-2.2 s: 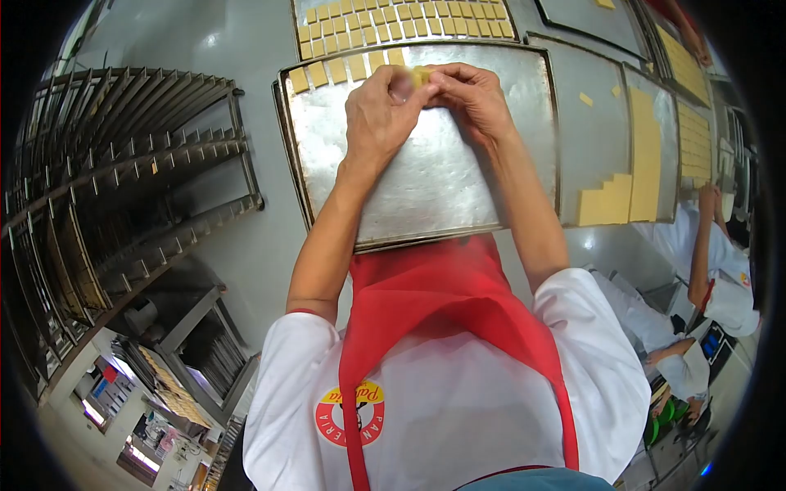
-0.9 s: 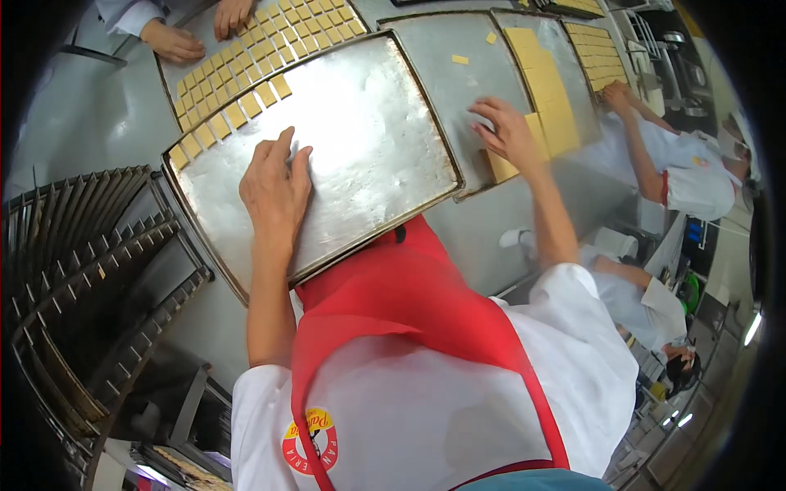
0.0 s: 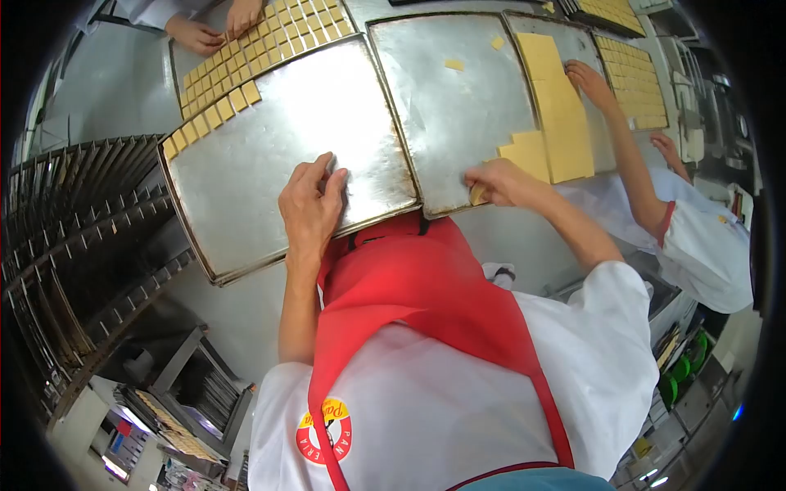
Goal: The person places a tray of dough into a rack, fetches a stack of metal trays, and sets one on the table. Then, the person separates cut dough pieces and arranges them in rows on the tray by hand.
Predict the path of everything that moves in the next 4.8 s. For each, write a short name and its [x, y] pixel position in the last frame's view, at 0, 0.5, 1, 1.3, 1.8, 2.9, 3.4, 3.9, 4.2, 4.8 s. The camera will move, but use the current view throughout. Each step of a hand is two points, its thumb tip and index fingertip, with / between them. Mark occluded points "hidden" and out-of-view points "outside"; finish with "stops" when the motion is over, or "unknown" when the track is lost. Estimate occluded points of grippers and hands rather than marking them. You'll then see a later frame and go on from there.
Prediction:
stack of cut dough pieces: [480, 191] [333, 135] [284, 129] [254, 137] [253, 135] [251, 110] [283, 95] hidden hidden hidden
left hand: [341, 172]/[330, 157] [339, 142]/[326, 114] [296, 136]/[279, 111] [291, 128]/[283, 116] [279, 118]/[275, 110] [274, 104]/[266, 82] [300, 98]/[273, 83] [293, 87]/[292, 79] [297, 85]/[296, 78] [254, 140]/[247, 134]
right hand: [489, 196]/[472, 183] [353, 138]/[348, 113] [307, 123]/[302, 110] [312, 100]/[306, 96] [292, 103]/[291, 101] [281, 88]/[290, 85] [298, 86]/[301, 89] [314, 71]/[314, 64] [312, 72]/[311, 64] [291, 173]/[271, 143]

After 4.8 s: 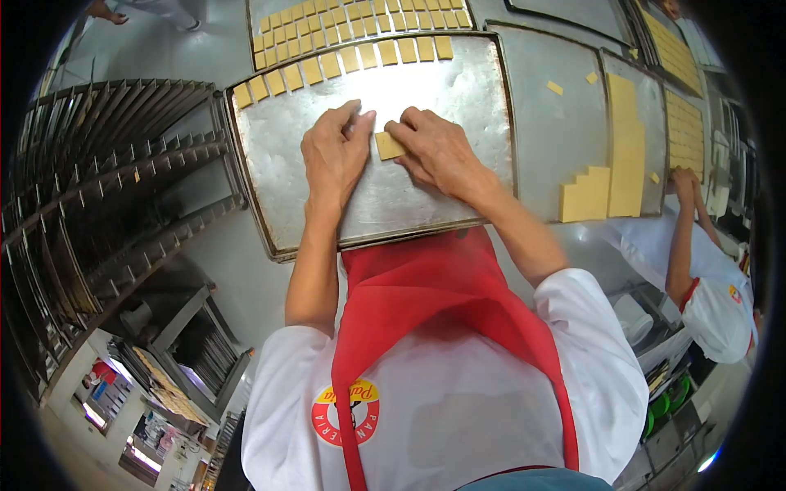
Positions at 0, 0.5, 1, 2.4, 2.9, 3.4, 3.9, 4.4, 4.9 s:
small dough slab: [389, 145] [422, 126] [457, 74] [470, 52] [474, 65] [479, 80] [374, 132] hidden hidden
left hand: [371, 114]/[357, 102] [434, 100]/[434, 102] [466, 78]/[459, 73] [463, 45]/[460, 43] [481, 64]/[482, 63] [484, 85]/[484, 52] [393, 149]/[360, 112] [245, 147]/[243, 140] [241, 143]/[244, 136]
right hand: [401, 159]/[387, 121] [452, 117]/[449, 89] [482, 84]/[483, 61] [480, 72]/[481, 63] [506, 76]/[507, 65] [511, 78]/[510, 71] [386, 128]/[384, 123] [274, 128]/[271, 117] [259, 129]/[255, 122]

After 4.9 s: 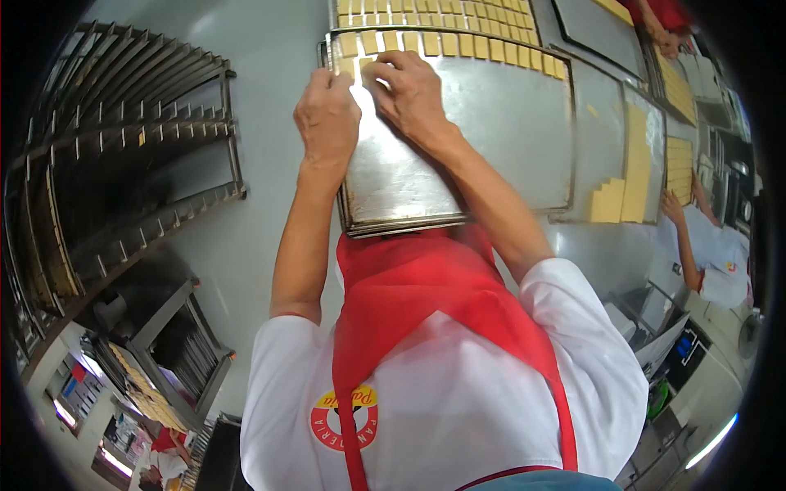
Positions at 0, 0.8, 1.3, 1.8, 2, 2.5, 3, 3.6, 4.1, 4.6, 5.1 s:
block of cut dough pieces: [617, 189] [617, 189] [622, 186] [627, 171] [587, 156] [471, 137] [424, 123] [414, 108] [383, 102] [381, 113] hidden
small dough piece: hidden hidden hidden hidden hidden hidden hidden hidden [407, 77] [406, 86] [399, 91]
small dough piece: hidden hidden hidden hidden hidden hidden hidden [440, 105] [436, 76] stops
left hand: [341, 91]/[349, 85] [477, 135]/[466, 123] [522, 141]/[514, 129] [518, 151]/[511, 140] [535, 160]/[528, 134] [454, 154]/[434, 129] [438, 122]/[433, 111] [423, 107]/[418, 104] [402, 87]/[396, 80] [401, 97]/[393, 91] [402, 111]/[400, 103]
right hand: [369, 81]/[369, 73] [612, 174]/[614, 159] [615, 199]/[615, 175] [621, 175]/[622, 164] [589, 168]/[588, 144] [479, 140]/[470, 119] [444, 129]/[439, 106] [435, 119]/[428, 93] [436, 86]/[437, 68] [449, 81]/[447, 75] [442, 90]/[444, 67]

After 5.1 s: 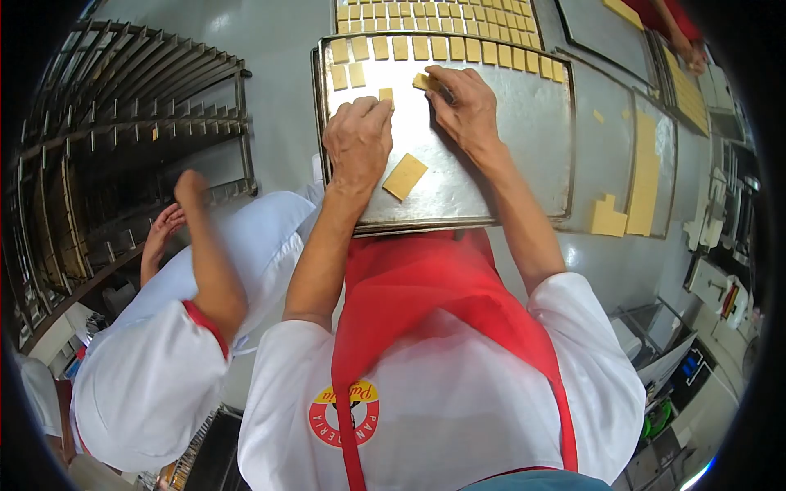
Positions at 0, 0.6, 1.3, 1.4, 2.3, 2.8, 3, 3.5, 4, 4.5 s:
block of cut dough pieces: hidden hidden hidden hidden [420, 103] [417, 103] [396, 98] [416, 98] [435, 99] [453, 101]
small dough piece: [386, 96] [385, 94] [377, 74] stops
small dough piece: [422, 82] [423, 84] [398, 76] stops
left hand: [389, 115]/[387, 107] [387, 116]/[387, 108] [376, 92]/[379, 84] [378, 91]/[380, 83] [413, 95]/[412, 84] [441, 99]/[432, 101] [430, 95]/[424, 93] [413, 91]/[417, 83] [420, 94]/[422, 74] [472, 111]/[461, 75]
right hand: [431, 94]/[431, 71] [440, 96]/[431, 87] [415, 87]/[404, 83] [414, 86]/[402, 83] [434, 106]/[428, 89] [436, 111]/[434, 87] [441, 98]/[441, 75] [438, 89]/[440, 72] [440, 85]/[442, 70] [466, 95]/[459, 97]

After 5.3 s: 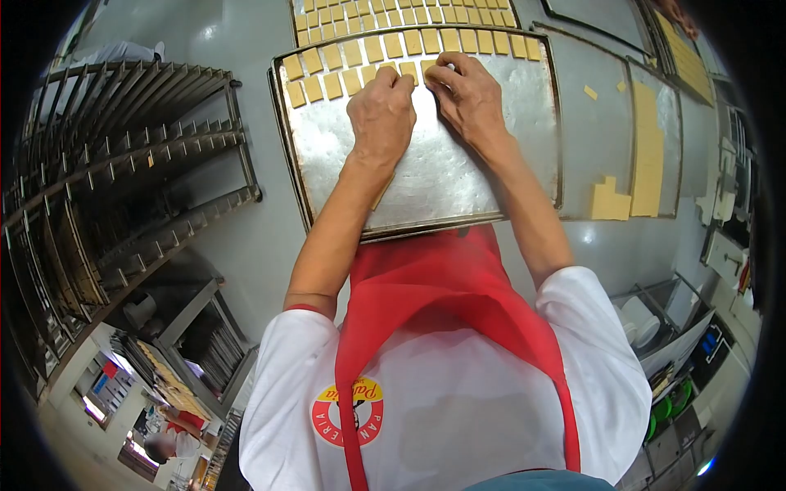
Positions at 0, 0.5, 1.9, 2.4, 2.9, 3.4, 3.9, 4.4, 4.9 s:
rectangular dough slab: [382, 193] [382, 193] [441, 113] [453, 108] [464, 104] [475, 100] [474, 97] [462, 114] [450, 133]
left hand: [406, 90]/[408, 89] [359, 105]/[355, 92] [462, 116]/[456, 114] [451, 88]/[453, 84] [450, 85]/[451, 78] [482, 96]/[477, 81] [500, 94]/[491, 93] [493, 86]/[492, 79] [490, 83]/[492, 72]
right hand: [434, 83]/[434, 75] [413, 159]/[384, 134] [465, 123]/[462, 98] [476, 86]/[480, 63] [474, 81]/[471, 68] [486, 103]/[482, 87] [495, 108]/[493, 84] [507, 86]/[514, 66] [510, 83]/[517, 64]

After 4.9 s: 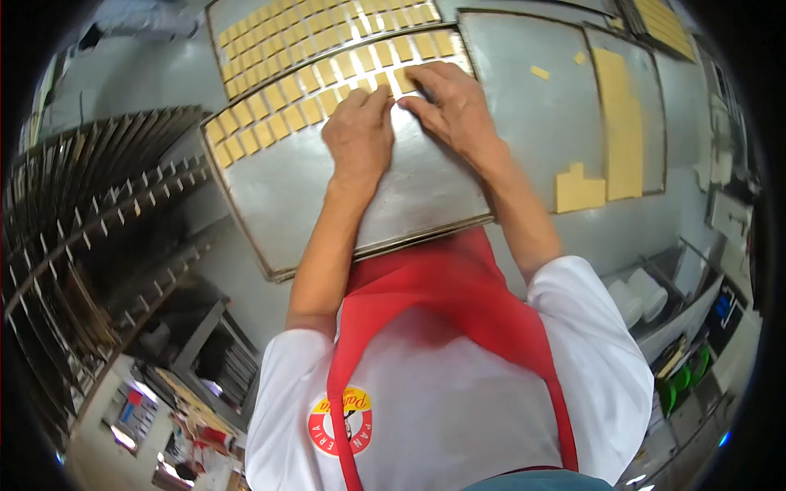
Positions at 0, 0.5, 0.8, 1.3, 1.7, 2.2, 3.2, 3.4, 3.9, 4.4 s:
metal tray with cut dough: [543, 108] [543, 108] [543, 108] [565, 117] [539, 104] [357, 158] [455, 177] [510, 175] [639, 188] [717, 220]
rectangular dough slab: [355, 171] [347, 193] [336, 208] [336, 220] [322, 230] [290, 259] [286, 261] [308, 262] [364, 258] [381, 216]
left hand: [391, 103]/[390, 91] [373, 178]/[364, 157] [360, 199]/[353, 179] [361, 215]/[354, 194] [349, 219]/[342, 199] [309, 246]/[306, 231] [307, 249]/[303, 234] [331, 249]/[326, 234] [392, 255]/[388, 230] [386, 184]/[377, 164]
right hand: [411, 98]/[416, 75] [572, 200]/[598, 215] [544, 197]/[546, 193] [580, 198]/[581, 188] [585, 230]/[590, 211] [483, 246]/[496, 205] [526, 256]/[540, 234] [550, 250]/[564, 228] [601, 250]/[591, 220] [456, 140]/[457, 125]

